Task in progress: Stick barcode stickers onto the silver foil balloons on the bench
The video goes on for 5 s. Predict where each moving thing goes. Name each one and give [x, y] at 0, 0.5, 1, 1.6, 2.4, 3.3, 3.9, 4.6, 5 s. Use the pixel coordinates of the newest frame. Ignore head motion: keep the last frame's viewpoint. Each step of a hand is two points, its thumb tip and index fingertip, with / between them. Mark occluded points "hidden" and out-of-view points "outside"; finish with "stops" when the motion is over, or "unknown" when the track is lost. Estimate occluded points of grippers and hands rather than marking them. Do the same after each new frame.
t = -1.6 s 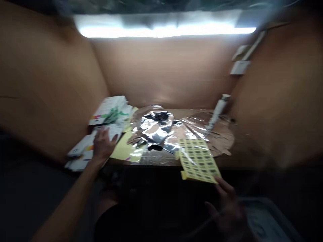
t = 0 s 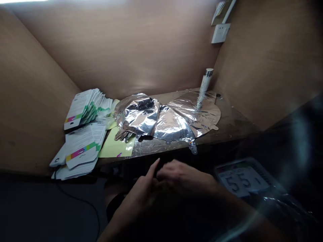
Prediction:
yellow barcode sticker sheet: [164, 188] [169, 180] [174, 178] [175, 173] [193, 166] [205, 141] [213, 147] [209, 156] [208, 155]
silver foil balloon: [184, 120] [184, 120] [184, 120] [184, 120] [186, 116] [183, 117] [179, 120] [161, 120] [150, 118]
left hand: [159, 187]/[157, 160] [159, 169]/[155, 161] [169, 160]/[169, 163] [172, 156]/[172, 159] [190, 138]/[190, 140] [204, 130]/[199, 128] [204, 122]/[195, 121] [166, 103]/[166, 101] unknown
right hand: [169, 183]/[163, 178] [177, 170]/[173, 165] [177, 165]/[172, 160] [193, 136]/[193, 137] [198, 158]/[196, 160] [206, 117]/[204, 124] [208, 127]/[203, 120] [206, 129]/[203, 129] [205, 131]/[203, 131]

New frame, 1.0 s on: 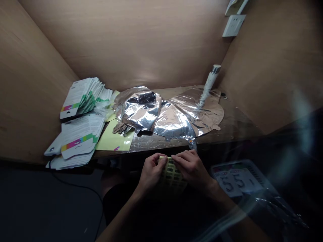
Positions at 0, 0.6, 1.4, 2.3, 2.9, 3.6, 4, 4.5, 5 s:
yellow barcode sticker sheet: [172, 176] [173, 171] [192, 165] [206, 140] [214, 148] [208, 156] [208, 155] [223, 171] [198, 180]
silver foil balloon: [184, 117] [184, 117] [191, 113] [190, 113] [188, 116] [167, 114] [155, 111] [139, 107] [139, 107]
silver foil balloon: hidden hidden hidden hidden hidden hidden [176, 114] [182, 118] [186, 117]
left hand: [168, 157]/[168, 160] [171, 153]/[171, 157] [192, 137]/[191, 138] [207, 129]/[201, 127] [207, 121]/[198, 120] [169, 98]/[169, 96] unknown
right hand: [176, 163]/[171, 158] [194, 134]/[194, 136] [198, 157]/[195, 160] [209, 116]/[206, 123] [210, 127]/[206, 119] [208, 129]/[204, 128] [207, 130]/[205, 130] [212, 148]/[205, 146] [210, 141]/[206, 145]

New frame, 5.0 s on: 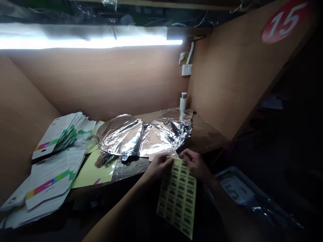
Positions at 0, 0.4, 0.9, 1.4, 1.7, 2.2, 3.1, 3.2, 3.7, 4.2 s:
yellow barcode sticker sheet: [178, 196] [163, 185] [164, 188] [169, 186] [189, 195] [193, 170] [185, 162] [185, 162] [187, 163] hidden
silver foil balloon: [166, 136] [166, 136] [166, 136] [165, 138] [165, 136] [162, 134] [162, 133] [148, 139] [121, 129] [120, 137]
silver foil balloon: hidden hidden hidden hidden hidden hidden hidden hidden [159, 140] [166, 133]
left hand: [174, 160]/[175, 162] [159, 162]/[156, 169] [169, 174]/[169, 177] [169, 170]/[171, 171] [186, 145]/[183, 142] [180, 143]/[177, 144] [167, 129]/[163, 131] [148, 121]/[145, 124] [99, 125]/[95, 124] [174, 113]/[180, 112]
right hand: [182, 155]/[182, 159] [172, 170]/[167, 166] [169, 147]/[172, 147] [174, 154]/[176, 152] [189, 179]/[190, 183] [193, 158]/[192, 160] [181, 143]/[179, 146] unknown

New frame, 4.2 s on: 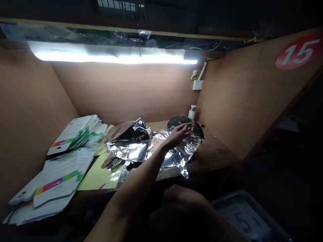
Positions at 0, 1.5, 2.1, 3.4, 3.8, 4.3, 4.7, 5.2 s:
yellow barcode sticker sheet: hidden [169, 199] [164, 206] [201, 214] [194, 172] [186, 166] [185, 178] [192, 157]
silver foil balloon: [177, 145] [173, 148] [173, 148] [174, 144] [177, 143] [176, 144] [156, 144] [129, 142]
silver foil balloon: hidden hidden hidden hidden hidden hidden [173, 152] [174, 144]
left hand: [187, 126]/[192, 124] [169, 166]/[164, 172] [164, 171]/[160, 178] [195, 154]/[194, 155] [195, 149]/[188, 151] [182, 139]/[176, 143] unknown
right hand: [169, 207]/[167, 209] [183, 176]/[179, 173] [185, 170]/[183, 170] [207, 201]/[207, 206] [199, 162]/[202, 166] [192, 153]/[192, 157] [194, 160]/[191, 158] [202, 147]/[203, 153]

